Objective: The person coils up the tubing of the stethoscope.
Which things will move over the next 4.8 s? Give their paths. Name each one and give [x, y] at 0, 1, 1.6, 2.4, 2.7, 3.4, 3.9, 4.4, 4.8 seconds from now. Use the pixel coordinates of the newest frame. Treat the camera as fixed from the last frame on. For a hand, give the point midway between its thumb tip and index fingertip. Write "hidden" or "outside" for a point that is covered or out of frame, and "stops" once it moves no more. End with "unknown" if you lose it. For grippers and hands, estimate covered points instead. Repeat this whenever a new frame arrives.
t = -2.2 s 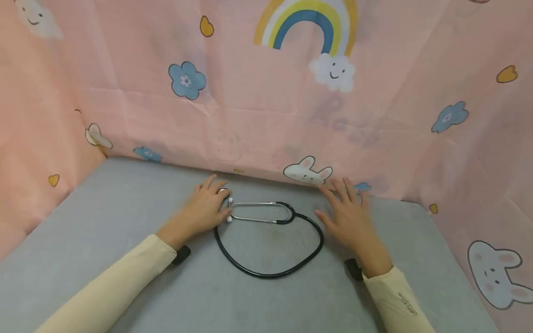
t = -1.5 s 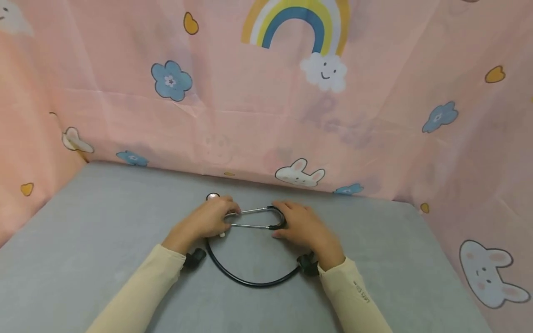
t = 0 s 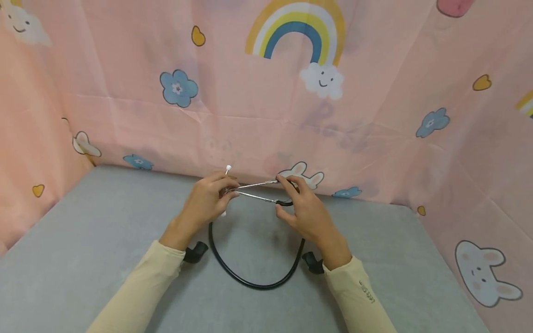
black stethoscope: [260, 202] [259, 200] [268, 198] [273, 224] [277, 229] [272, 195] [257, 190] [264, 208] [274, 216]
left hand: [248, 190] [240, 186] [242, 193] [261, 211] [268, 216] [270, 197] [255, 187] [266, 209] [269, 213]
right hand: [284, 189] [298, 196] [327, 192] [292, 194] [296, 194] [272, 201] [260, 206] [274, 204] [284, 196]

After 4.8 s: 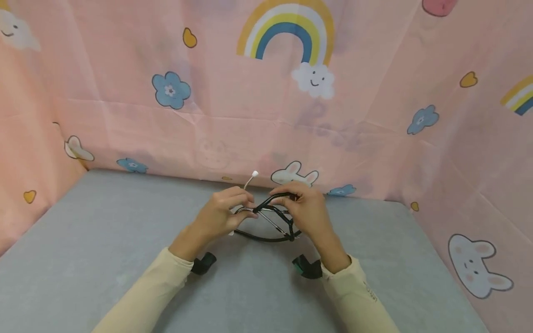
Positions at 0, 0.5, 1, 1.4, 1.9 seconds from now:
black stethoscope: [269, 215] [275, 219] [276, 218] [260, 192] [249, 184]
left hand: [263, 212] [270, 218] [276, 213] [257, 186] [248, 179]
right hand: [279, 195] [292, 186] [289, 190] [265, 201] [249, 211]

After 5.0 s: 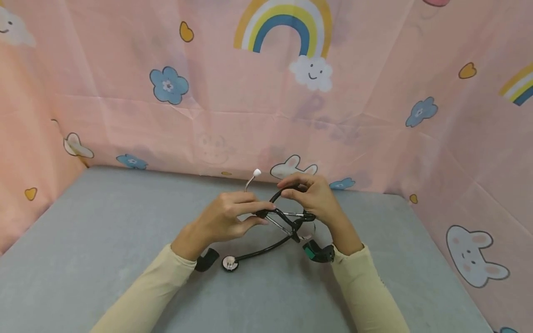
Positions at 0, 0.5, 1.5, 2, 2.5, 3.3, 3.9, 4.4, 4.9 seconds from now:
black stethoscope: [273, 217] [261, 192] [238, 176] [252, 189] [256, 196] [275, 220] [277, 214] [264, 197] [244, 173]
left hand: [278, 215] [264, 191] [242, 173] [254, 190] [262, 199] [276, 219] [279, 213] [270, 199] [248, 173]
right hand: [287, 190] [268, 196] [254, 204] [265, 199] [268, 199] [288, 195] [290, 182] [296, 174] [268, 191]

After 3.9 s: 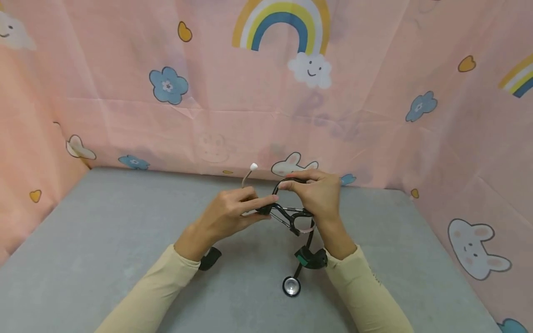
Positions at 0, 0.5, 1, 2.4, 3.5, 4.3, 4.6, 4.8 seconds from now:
black stethoscope: [278, 211] [265, 195] [244, 172] [255, 186] [275, 210] [270, 197] [256, 179] [251, 172]
left hand: [281, 211] [271, 197] [248, 171] [258, 186] [283, 210] [278, 199] [262, 180] [256, 174]
right hand: [290, 180] [296, 172] [269, 189] [264, 196] [296, 179] [290, 175] [284, 177] [278, 181]

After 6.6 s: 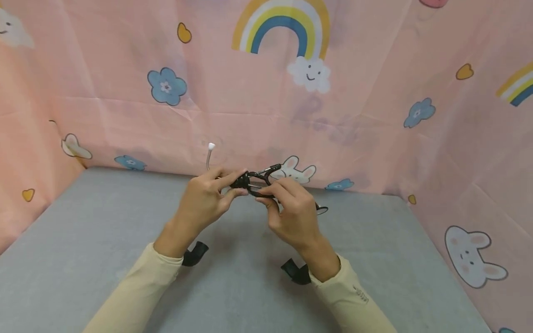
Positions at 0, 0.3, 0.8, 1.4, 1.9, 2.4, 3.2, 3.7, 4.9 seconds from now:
black stethoscope: [251, 181] [261, 196] [272, 222] [270, 210] [236, 162] [236, 164] [264, 190] [267, 186] [260, 180]
left hand: [255, 182] [266, 199] [273, 221] [274, 213] [240, 164] [241, 164] [271, 190] [268, 186] [265, 182]
right hand: [265, 193] [276, 187] [284, 201] [282, 183] [272, 187] [254, 209] [280, 178] [292, 169] [281, 181]

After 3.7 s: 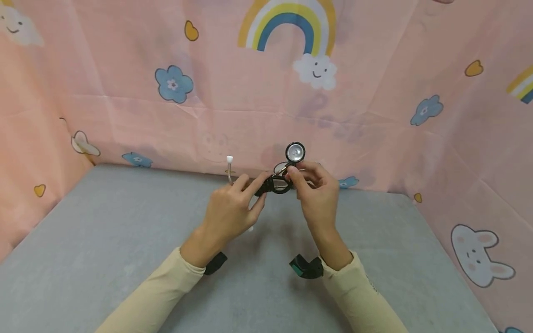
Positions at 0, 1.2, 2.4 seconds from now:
black stethoscope: [273, 183] [266, 178] [259, 170]
left hand: [274, 184] [271, 180] [262, 171]
right hand: [298, 167] [287, 178] [290, 182]

